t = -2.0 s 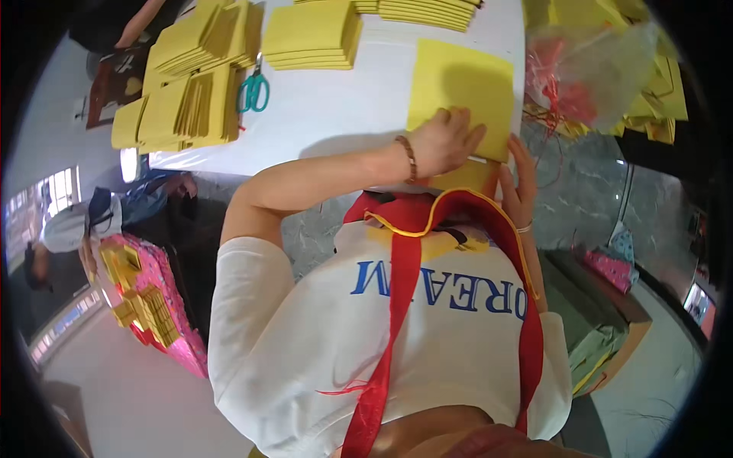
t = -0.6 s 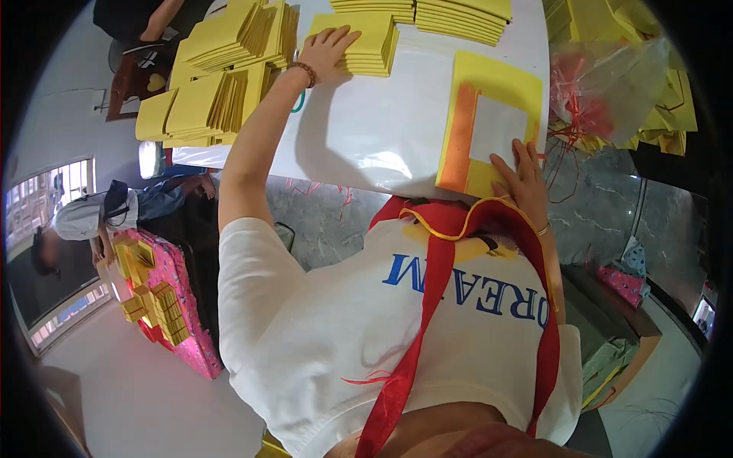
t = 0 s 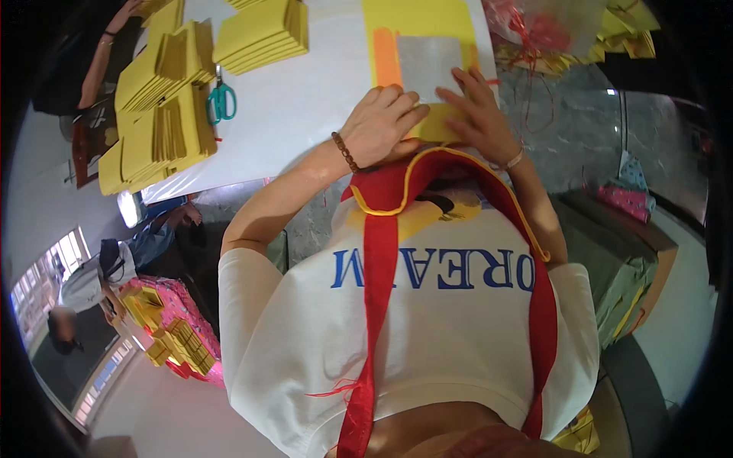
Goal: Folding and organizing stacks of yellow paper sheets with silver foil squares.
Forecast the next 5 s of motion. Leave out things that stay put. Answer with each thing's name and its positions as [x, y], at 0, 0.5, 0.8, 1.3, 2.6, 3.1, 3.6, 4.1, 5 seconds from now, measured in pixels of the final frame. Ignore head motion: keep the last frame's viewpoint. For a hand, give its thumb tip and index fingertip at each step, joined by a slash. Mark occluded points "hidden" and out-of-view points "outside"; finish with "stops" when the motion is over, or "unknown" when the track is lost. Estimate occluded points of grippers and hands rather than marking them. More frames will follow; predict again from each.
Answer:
left hand: [412, 130]/[425, 104] [416, 121]/[417, 113] [409, 103]/[407, 102] [416, 135]/[434, 119] [419, 121]/[423, 114] [420, 128]/[420, 119] [416, 124]/[417, 120] stops
right hand: [455, 112]/[445, 87] [490, 102]/[478, 93] [489, 100]/[476, 91] [477, 108]/[472, 98] [480, 104]/[475, 98] [480, 104]/[474, 97] [480, 104]/[474, 99] [480, 104]/[474, 98] [485, 114]/[476, 95]

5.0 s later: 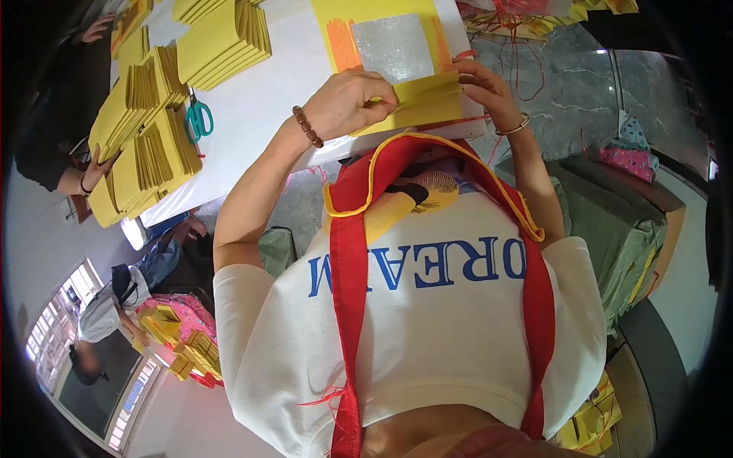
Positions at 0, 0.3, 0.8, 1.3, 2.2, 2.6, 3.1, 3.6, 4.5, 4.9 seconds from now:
yellow paper bundle with silver foil: [397, 69] [398, 68] [398, 66] [395, 69] [388, 57] [385, 54] [385, 54] [386, 53] [379, 49] [269, 1]
left hand: [384, 108]/[386, 105] [383, 109]/[386, 105] [384, 113]/[385, 106] [368, 120]/[383, 80] [356, 81]/[352, 75] [353, 64]/[353, 68] [352, 64]/[342, 60] [421, 84]/[417, 39] [411, 87]/[412, 59] [263, 30]/outside
right hand: [462, 88]/[450, 69] [460, 86]/[449, 68] [440, 94]/[440, 73] [446, 100]/[441, 79] [439, 94]/[434, 76] [433, 68]/[439, 36] [432, 62]/[437, 36] [430, 62]/[436, 38] [453, 89]/[443, 57] [469, 75]/[468, 45]

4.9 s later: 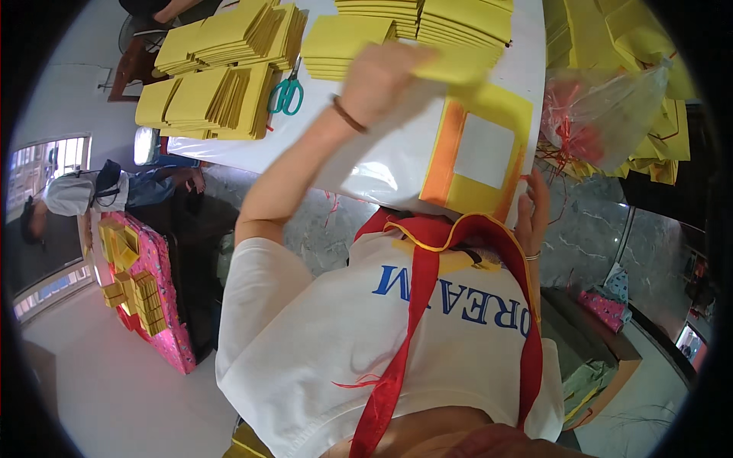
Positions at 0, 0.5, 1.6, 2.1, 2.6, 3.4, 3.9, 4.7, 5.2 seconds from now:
yellow paper bundle with silver foil: [444, 63] [353, 38] stops
left hand: [411, 73]/[437, 53] [337, 49]/[352, 34] [373, 80]/[386, 52] [434, 204]/[456, 183] [442, 201]/[445, 196] [440, 169]/[436, 174] [427, 152]/[459, 152] [445, 145]/[444, 134] [454, 141]/[456, 98]
right hand: [522, 196]/[533, 173] [506, 195]/[510, 181] [503, 194]/[507, 179] [519, 185]/[508, 175] [525, 182]/[507, 175] [500, 192]/[506, 176] [507, 192]/[513, 177] [500, 175]/[514, 152] [498, 172]/[510, 152]

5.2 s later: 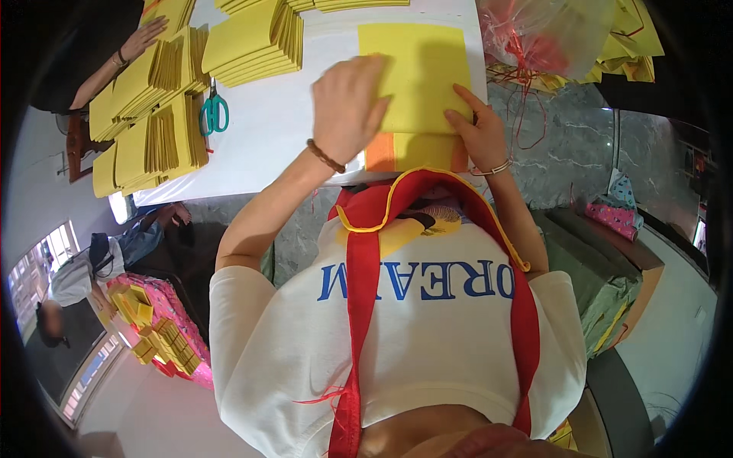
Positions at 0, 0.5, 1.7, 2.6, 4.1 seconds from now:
yellow paper bundle with silver foil: [417, 96] [413, 98] [248, 31] stops
left hand: [383, 97]/[365, 52] [426, 149]/[436, 106] [233, 50]/[253, 23] [268, 58]/[260, 34] [272, 68]/[270, 31]
right hand: [447, 113]/[454, 87] [446, 135]/[462, 99] [469, 133]/[475, 104] [459, 136]/[460, 113] unknown

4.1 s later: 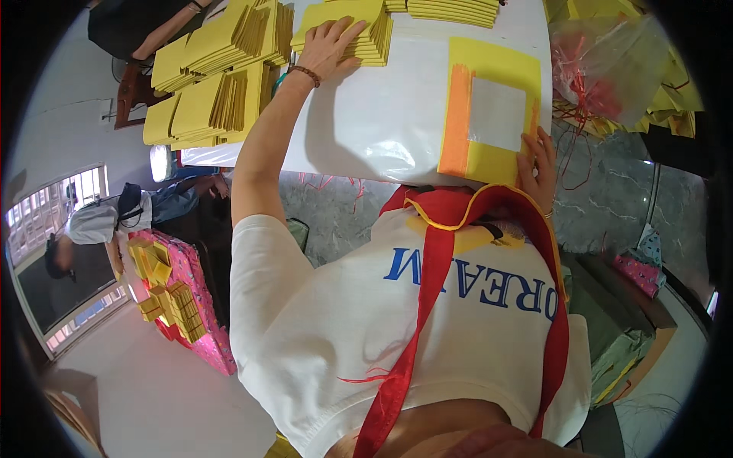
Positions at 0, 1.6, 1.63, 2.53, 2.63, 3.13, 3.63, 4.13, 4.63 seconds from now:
yellow paper bundle with silver foil: [493, 120] [489, 127] [490, 128] [490, 123] [492, 123] [493, 139] [493, 114] stops
left hand: [357, 58]/[363, 23] [462, 163]/[470, 155] [462, 161]/[468, 154] [457, 138]/[457, 142] [459, 141]/[462, 137] [439, 129]/[471, 126] [452, 123]/[451, 118] [456, 113]/[441, 78] [489, 166]/[507, 130]

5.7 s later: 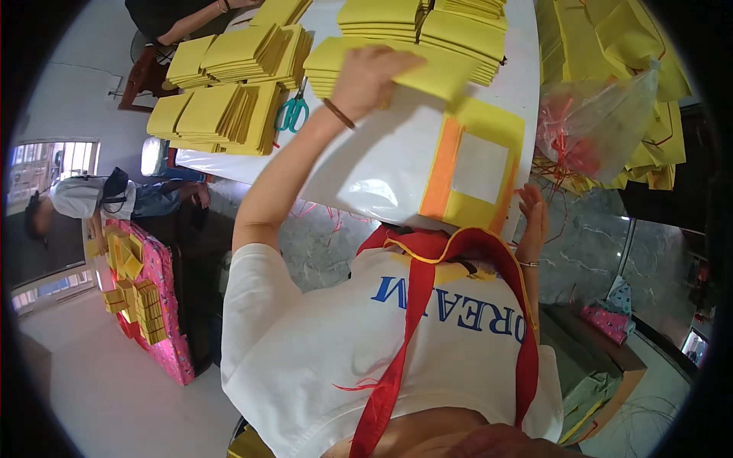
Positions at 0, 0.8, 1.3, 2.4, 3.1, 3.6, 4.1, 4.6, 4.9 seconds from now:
yellow paper bundle with silver foil: [426, 69] [353, 59] [353, 54] [344, 53] stops
yellow paper bundle with silver foil: [474, 172] [474, 172] [474, 172] [464, 175] [470, 184] [469, 166] [466, 158] [465, 157] hidden
left hand: [393, 79]/[418, 64] [327, 83]/[358, 62] [333, 80]/[356, 49] [452, 196]/[449, 194] [415, 169]/[450, 167] [428, 172]/[429, 167] [436, 162]/[435, 140] [476, 194]/[491, 161] unknown
right hand: [539, 201]/[531, 184] [516, 201]/[513, 190] [505, 200]/[508, 187] [506, 197]/[503, 184] [502, 201]/[503, 187] [494, 196]/[497, 178] [494, 177]/[504, 159] [494, 176]/[504, 159] [492, 187]/[507, 167]

